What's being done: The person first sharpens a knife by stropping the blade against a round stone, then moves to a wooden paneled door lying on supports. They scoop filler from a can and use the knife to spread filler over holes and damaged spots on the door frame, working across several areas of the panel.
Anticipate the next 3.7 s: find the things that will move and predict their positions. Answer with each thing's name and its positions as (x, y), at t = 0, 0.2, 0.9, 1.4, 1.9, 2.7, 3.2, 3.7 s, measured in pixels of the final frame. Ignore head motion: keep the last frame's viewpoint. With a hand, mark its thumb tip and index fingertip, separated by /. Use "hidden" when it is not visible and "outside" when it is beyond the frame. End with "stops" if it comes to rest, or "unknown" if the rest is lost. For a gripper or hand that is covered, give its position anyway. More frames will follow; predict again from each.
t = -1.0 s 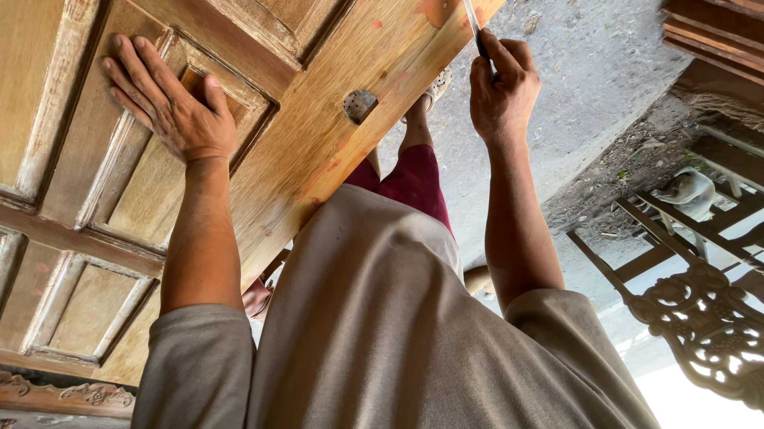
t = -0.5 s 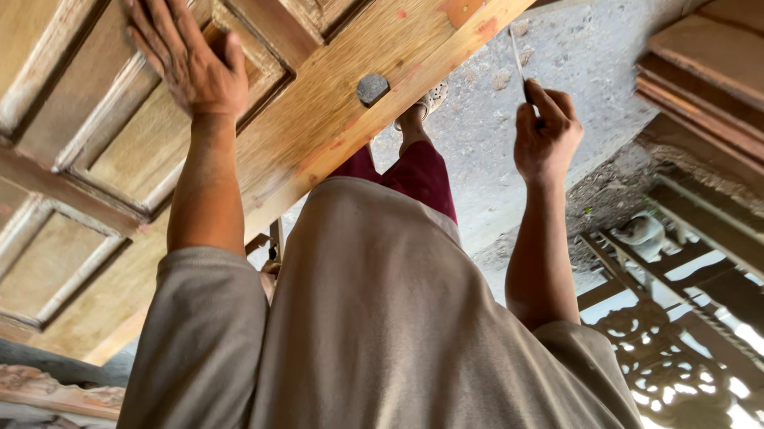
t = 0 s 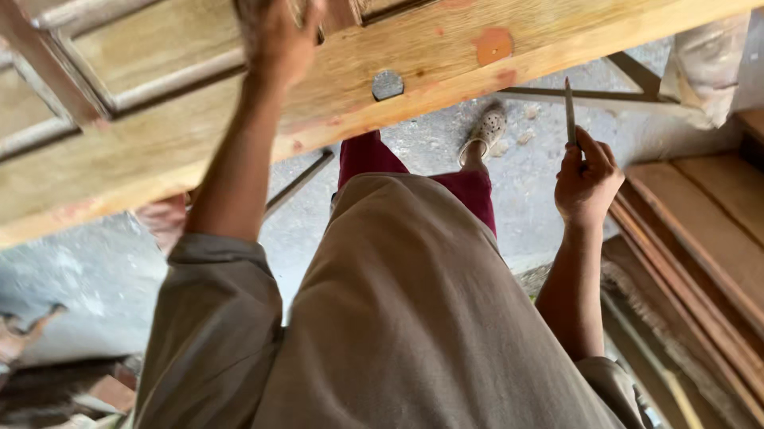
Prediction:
small knife with dark handle: (572, 129) (596, 103) (543, 58) (546, 43) (563, 13) (556, 26) (556, 37) (555, 39)
left hand: (323, 11)/outside (414, 65)/(365, 10) (440, 97)/(413, 83) (443, 95)/(414, 85) (446, 94)/(407, 64) (444, 96)/(386, 31) (444, 95)/(395, 51) (443, 94)/(393, 44)
right hand: (575, 148)/(576, 130) (607, 118)/(599, 101) (561, 64)/(544, 55) (570, 51)/(553, 41) (596, 3)/(574, 9) (581, 16)/(564, 18) (582, 27)/(566, 27) (580, 40)/(563, 34)

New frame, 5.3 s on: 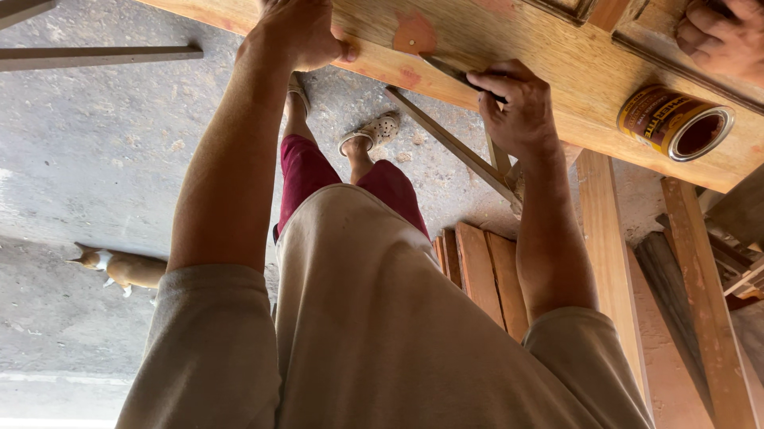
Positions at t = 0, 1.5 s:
small knife with dark handle: (462, 77) (473, 57)
left hand: (355, 60)/outside (356, 60)/(335, 23)
right hand: (482, 85)/(472, 76) (490, 65)/(481, 50)

